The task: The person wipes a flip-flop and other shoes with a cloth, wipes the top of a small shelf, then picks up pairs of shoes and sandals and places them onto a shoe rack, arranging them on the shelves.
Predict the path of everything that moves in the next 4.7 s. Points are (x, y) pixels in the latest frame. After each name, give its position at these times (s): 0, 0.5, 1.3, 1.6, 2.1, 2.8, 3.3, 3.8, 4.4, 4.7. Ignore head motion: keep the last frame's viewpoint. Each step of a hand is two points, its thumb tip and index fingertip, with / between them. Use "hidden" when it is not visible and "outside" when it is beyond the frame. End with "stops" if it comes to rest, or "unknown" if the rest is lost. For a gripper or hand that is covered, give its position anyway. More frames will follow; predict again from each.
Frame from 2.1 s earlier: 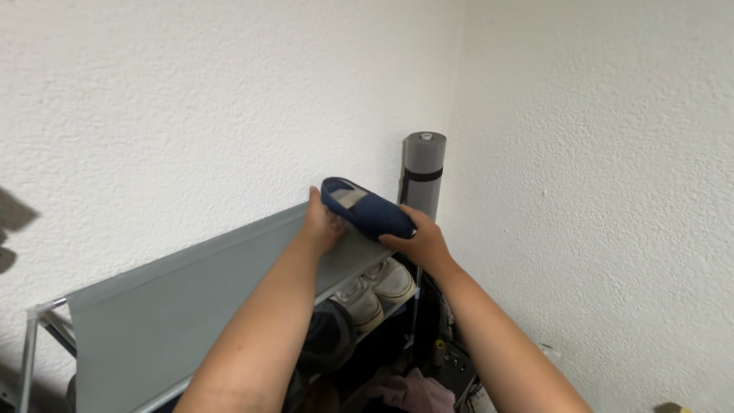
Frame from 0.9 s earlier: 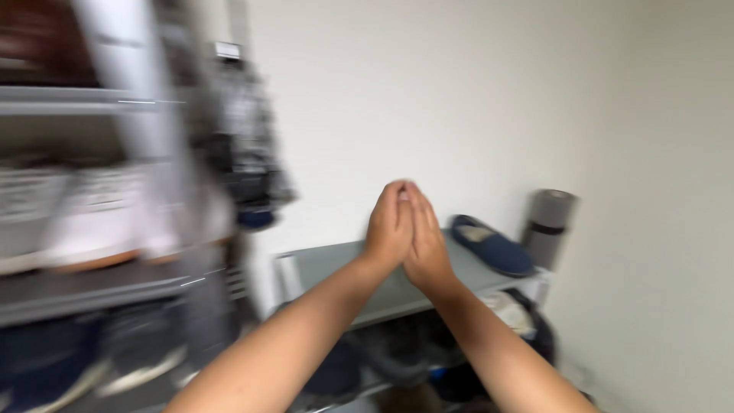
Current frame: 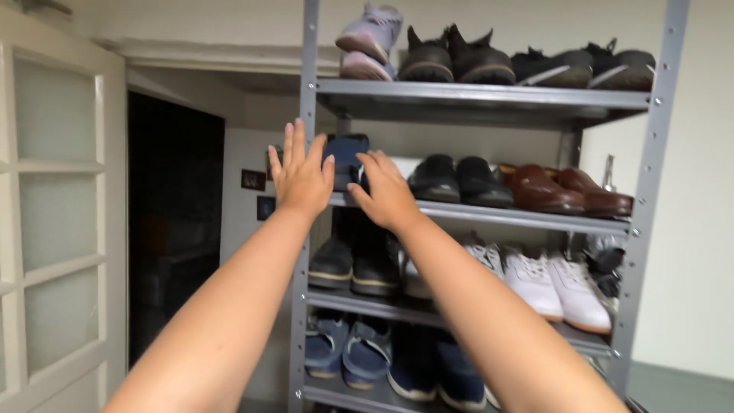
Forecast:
navy blue slip-on shoe: (346, 156) (347, 150) (398, 191) (524, 334) outside outside outside outside outside outside
left hand: (330, 160)/(322, 136) (312, 177)/(326, 139) (351, 203)/(348, 187) (444, 275)/(476, 279) outside outside outside outside outside outside
right hand: (351, 187)/(360, 152) (319, 169)/(337, 145) (410, 234)/(416, 212) outside outside outside outside outside outside outside

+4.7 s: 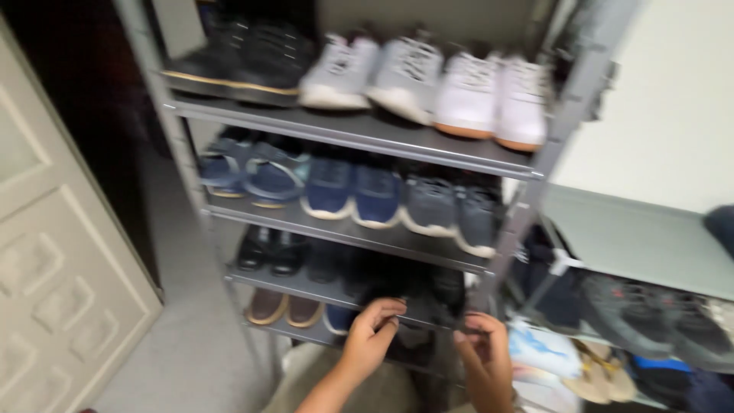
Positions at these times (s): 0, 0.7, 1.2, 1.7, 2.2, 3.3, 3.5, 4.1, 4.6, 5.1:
blue strapped sandal: (275, 172) (278, 180) (268, 181) (287, 268) (438, 333) (690, 218) (690, 221) (689, 232) (709, 223) (709, 223)
left hand: (396, 322)/(402, 310) (234, 212)/(258, 206) (218, 203)/(258, 197) (239, 217)/(290, 220) (385, 246)/(429, 248) (684, 193)/(684, 207) (680, 210)/(673, 217) (680, 205)/(658, 203) (537, 332)/(551, 331) (330, 301)/(342, 292)
right hand: (459, 335)/(471, 320) (287, 194)/(287, 213) (287, 195)/(280, 208) (325, 323)/(317, 316) outside outside/(720, 275) outside/(731, 280) outside/(720, 305) (569, 335)/(554, 341) (348, 298)/(336, 303)

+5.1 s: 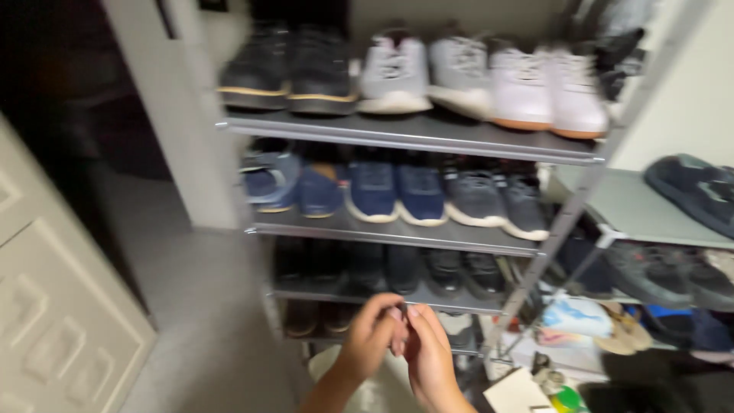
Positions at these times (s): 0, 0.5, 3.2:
blue strapped sandal: (271, 178) (281, 187) (666, 349)
left hand: (394, 316)/(402, 305) (251, 262)/(261, 250) (606, 265)/(595, 242)
right hand: (418, 311)/(406, 318) (268, 206)/(268, 223) outside

